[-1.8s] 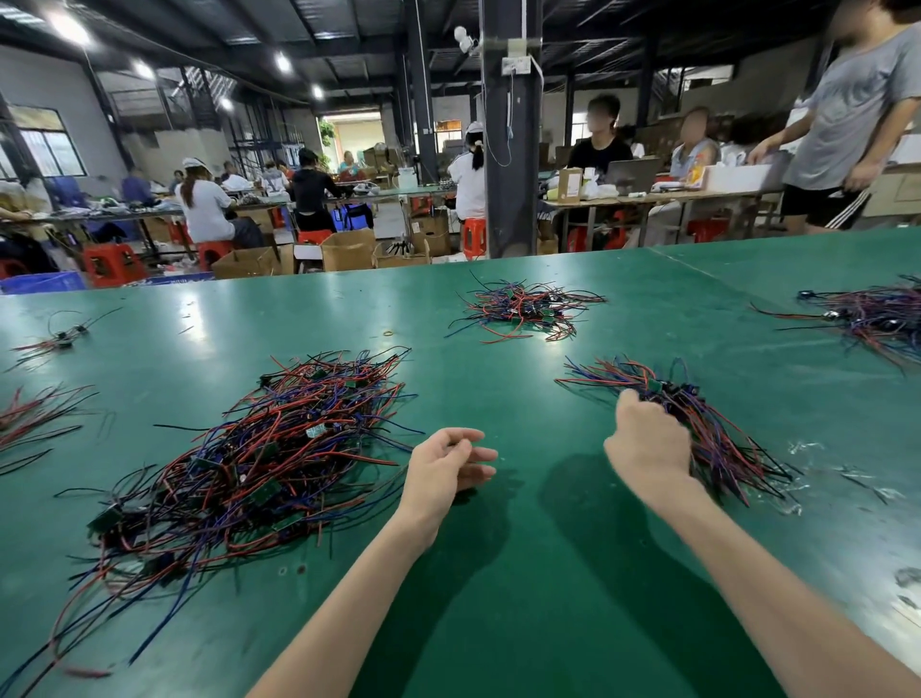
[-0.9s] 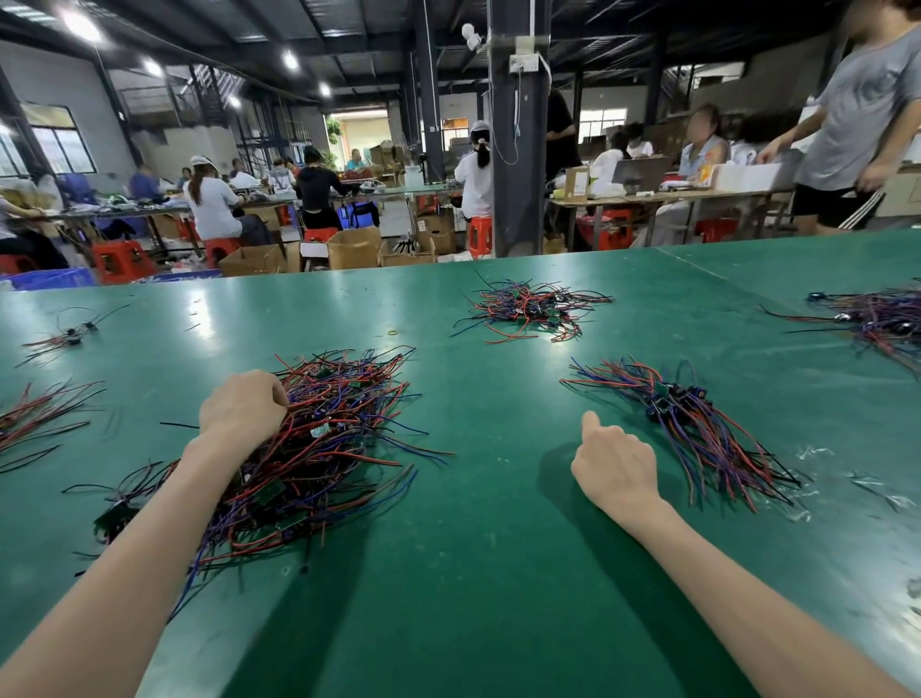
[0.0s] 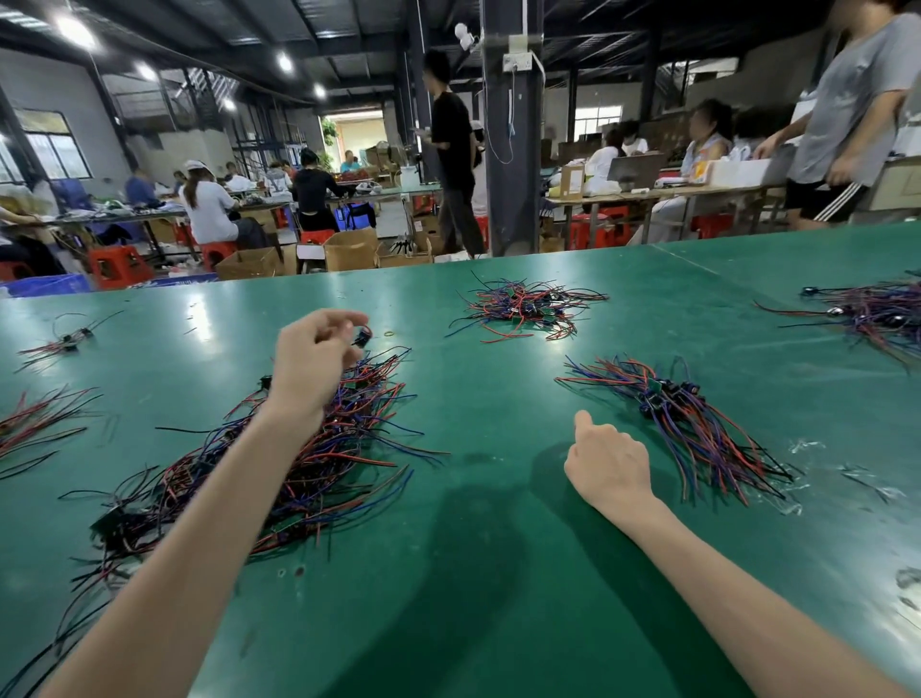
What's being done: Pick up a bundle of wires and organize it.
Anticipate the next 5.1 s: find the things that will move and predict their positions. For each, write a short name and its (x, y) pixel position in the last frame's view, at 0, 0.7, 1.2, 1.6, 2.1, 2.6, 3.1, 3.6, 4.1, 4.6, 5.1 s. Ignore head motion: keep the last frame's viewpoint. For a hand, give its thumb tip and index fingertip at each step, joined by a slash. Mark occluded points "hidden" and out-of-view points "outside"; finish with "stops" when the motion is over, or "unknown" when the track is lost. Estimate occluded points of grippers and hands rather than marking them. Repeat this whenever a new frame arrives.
small circuit board with red, blue and black wires: (360, 338) (541, 443) (528, 441) (516, 435) (509, 427) (510, 423) (509, 424) (507, 426) (519, 436) (519, 459) (517, 471)
left hand: (345, 327)/(365, 319) (504, 452)/(522, 442) (522, 469)/(526, 464) (491, 457)/(507, 447) (496, 440)/(497, 427) (494, 436)/(498, 441) (489, 432)/(493, 436) (488, 429)/(509, 443) (503, 452)/(511, 452) (505, 473)/(500, 451) (508, 459)/(501, 464)
right hand: (588, 444)/(585, 438) (540, 419)/(522, 425) (528, 419)/(518, 419) (512, 454)/(509, 437) (508, 436)/(517, 431) (508, 428)/(513, 440) (511, 434)/(513, 440) (520, 434)/(518, 434) (522, 418)/(527, 413) (517, 435)/(536, 413) (515, 450)/(515, 425)

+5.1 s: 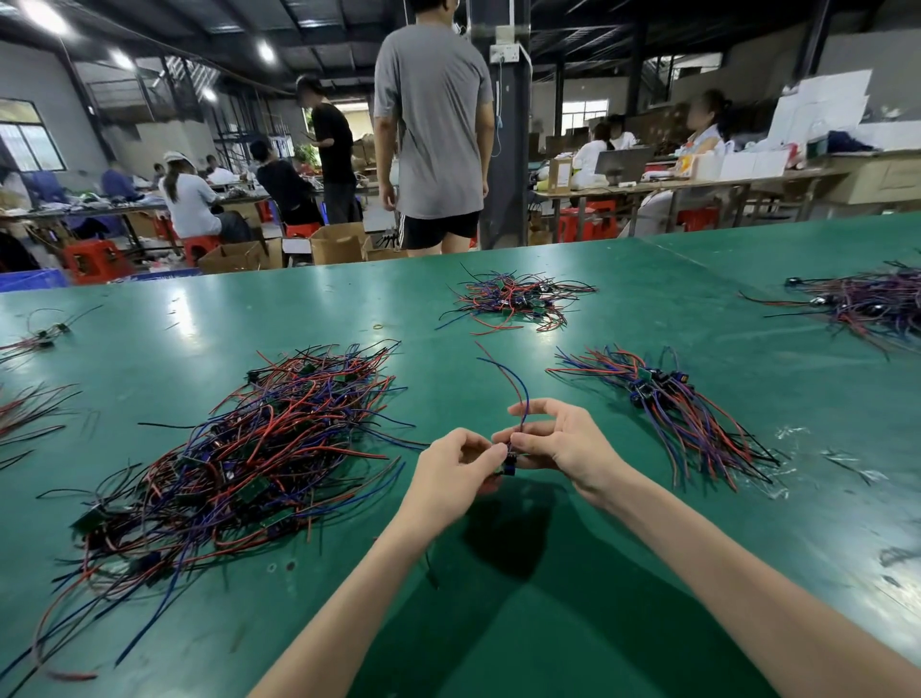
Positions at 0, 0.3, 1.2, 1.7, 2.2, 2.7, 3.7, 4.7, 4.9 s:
small circuit board with red, blue and black wires: (509, 461) (509, 463) (509, 472) (502, 482) (510, 492) (508, 492) (511, 484) stops
left hand: (501, 448)/(494, 454) (508, 463)/(492, 457) (508, 464)/(511, 465) (508, 465)/(505, 471) (521, 475)/(516, 481) (517, 472)/(513, 478) (522, 467)/(518, 471) (528, 462)/(522, 476) (526, 460)/(524, 475)
right hand: (508, 440)/(507, 415) (502, 441)/(501, 425) (511, 434)/(505, 420) (506, 438)/(505, 414) (542, 420)/(553, 404) (547, 395)/(546, 407) (501, 441)/(498, 438) (509, 435)/(514, 435) (508, 433)/(518, 435)

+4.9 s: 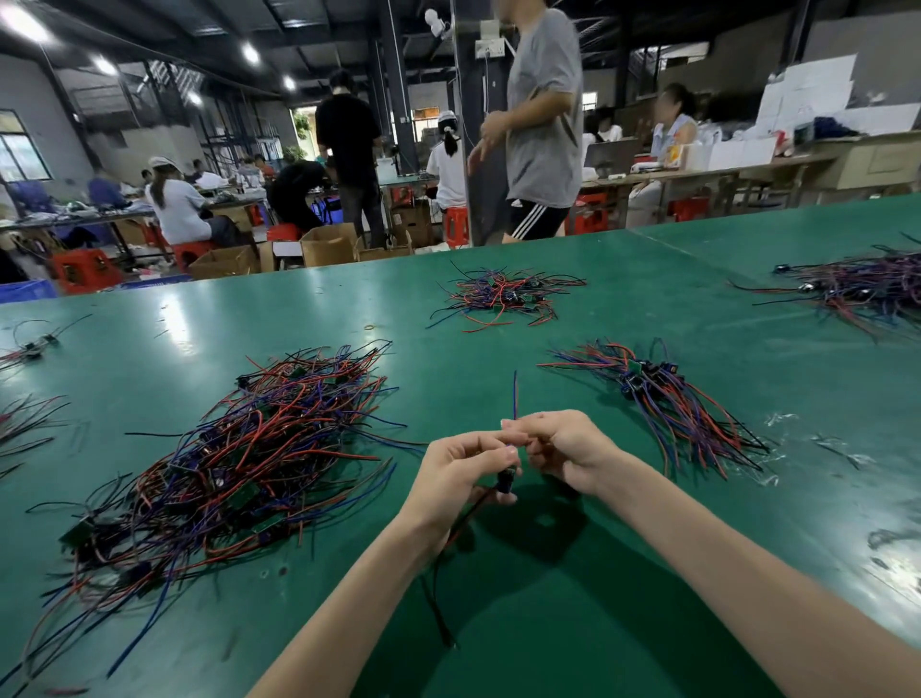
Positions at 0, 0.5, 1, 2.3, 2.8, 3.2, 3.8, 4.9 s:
small circuit board with red, blue and black wires: (504, 479) (497, 473) (496, 471) (498, 486) (496, 486) (492, 499) (489, 500) (514, 511)
left hand: (515, 457)/(513, 472) (506, 448)/(508, 458) (506, 447)/(511, 455) (511, 465)/(510, 476) (509, 465)/(509, 475) (506, 482)/(499, 490) (501, 488)/(497, 495) (534, 491)/(518, 499)
right hand: (497, 430)/(507, 432) (514, 404)/(518, 418) (517, 401)/(521, 416) (526, 404)/(521, 406) (528, 394)/(535, 396) (537, 382)/(535, 387) (531, 385)/(538, 388) (527, 402)/(536, 411)

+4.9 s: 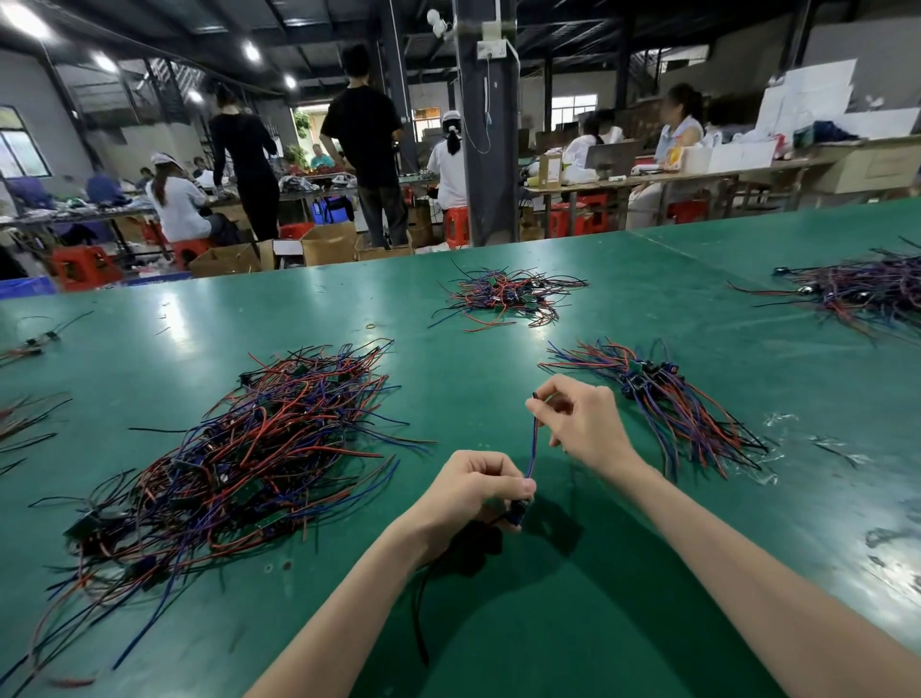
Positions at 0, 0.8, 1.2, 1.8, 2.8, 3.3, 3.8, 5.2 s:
small circuit board with red, blue and black wires: (517, 509) (483, 464) (459, 444) (480, 438) (467, 425) (462, 422) (461, 419) (460, 411)
left hand: (536, 489)/(521, 497) (491, 439)/(489, 453) (456, 424)/(454, 438) (483, 425)/(481, 441) (477, 437)/(481, 445) (477, 431)/(480, 447) (473, 427)/(477, 440) (471, 424)/(470, 441)
right hand: (529, 401)/(539, 410) (511, 391)/(505, 419) (456, 455)/(462, 465) (469, 452)/(466, 462) (473, 447)/(473, 461) (473, 448)/(473, 464) (469, 446)/(466, 459) (479, 450)/(472, 467)

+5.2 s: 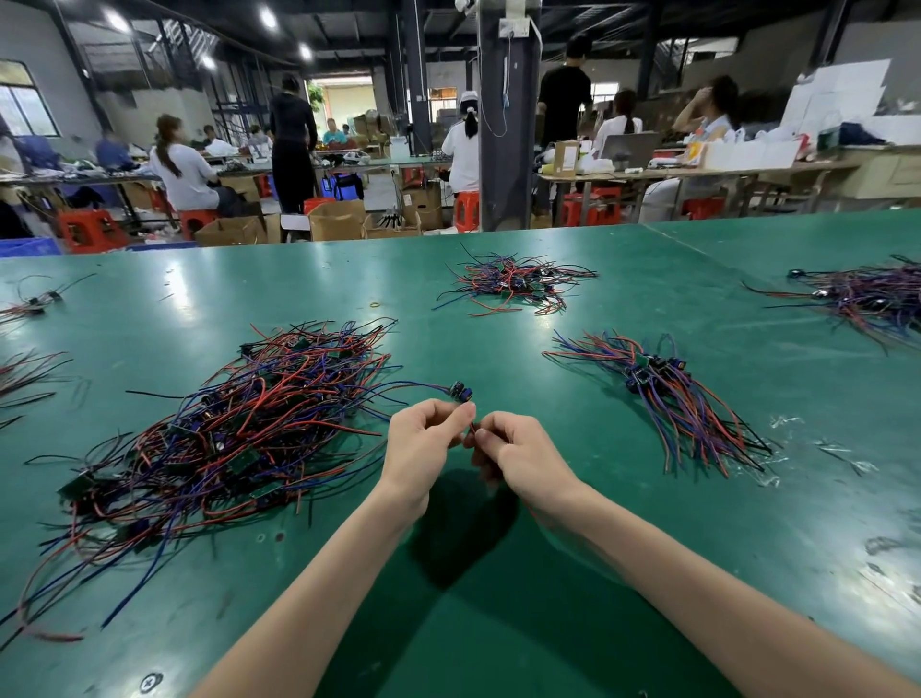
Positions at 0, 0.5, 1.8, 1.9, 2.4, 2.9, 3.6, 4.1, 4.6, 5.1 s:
small circuit board with red, blue and black wires: (460, 393) (456, 391) (405, 368) (403, 367) (381, 361) (372, 359) (366, 357) (379, 361) (385, 377) (391, 365)
left hand: (471, 407)/(469, 423) (467, 402)/(466, 416) (419, 373)/(416, 386) (414, 372)/(413, 386) (392, 363)/(394, 374) (385, 360)/(388, 372) (380, 358)/(384, 368) (388, 363)/(389, 376) (390, 376)/(396, 389) (403, 367)/(413, 374)
right hand: (478, 433)/(470, 449) (471, 428)/(467, 445) (490, 444)/(466, 456) (487, 445)/(464, 455) (472, 448)/(442, 439) (468, 449)/(438, 417) (462, 442)/(463, 434) (435, 475)/(440, 508) (448, 456)/(469, 481) (490, 445)/(498, 463)

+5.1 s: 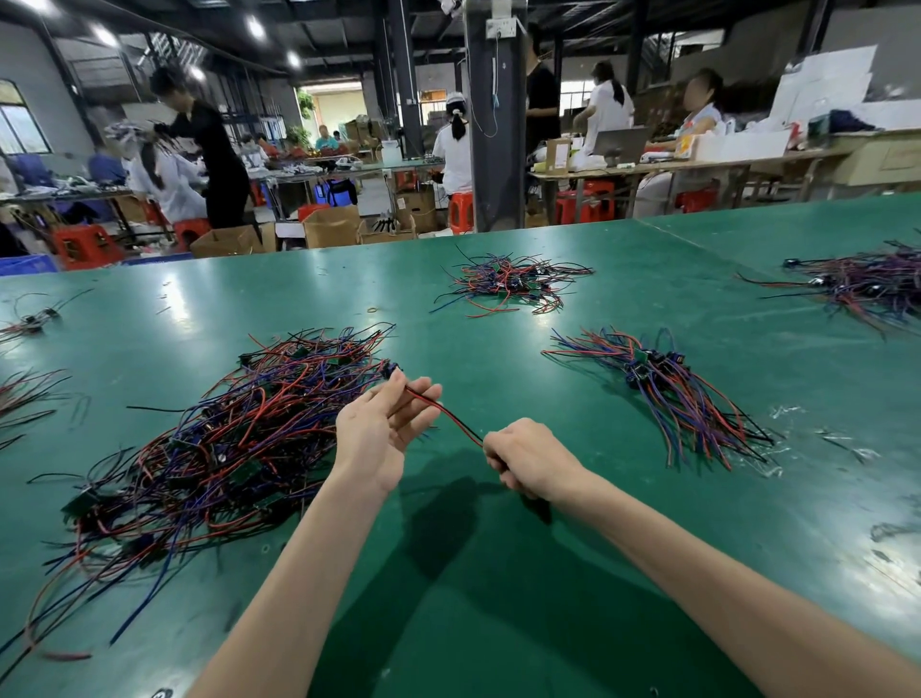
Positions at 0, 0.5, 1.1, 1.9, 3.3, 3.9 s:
small circuit board with red, blue and black wires: (390, 371) (373, 369) (371, 367) (371, 366) (399, 370) (424, 373)
left hand: (403, 372)/(412, 379) (382, 370)/(389, 376) (380, 370)/(383, 377) (382, 368)/(384, 375) (410, 376)/(408, 386) (435, 378)/(433, 389)
right hand: (492, 447)/(500, 465) (451, 475)/(453, 502) (449, 485)/(444, 514) (443, 490)/(445, 511) (461, 489)/(451, 506) (482, 462)/(473, 472)

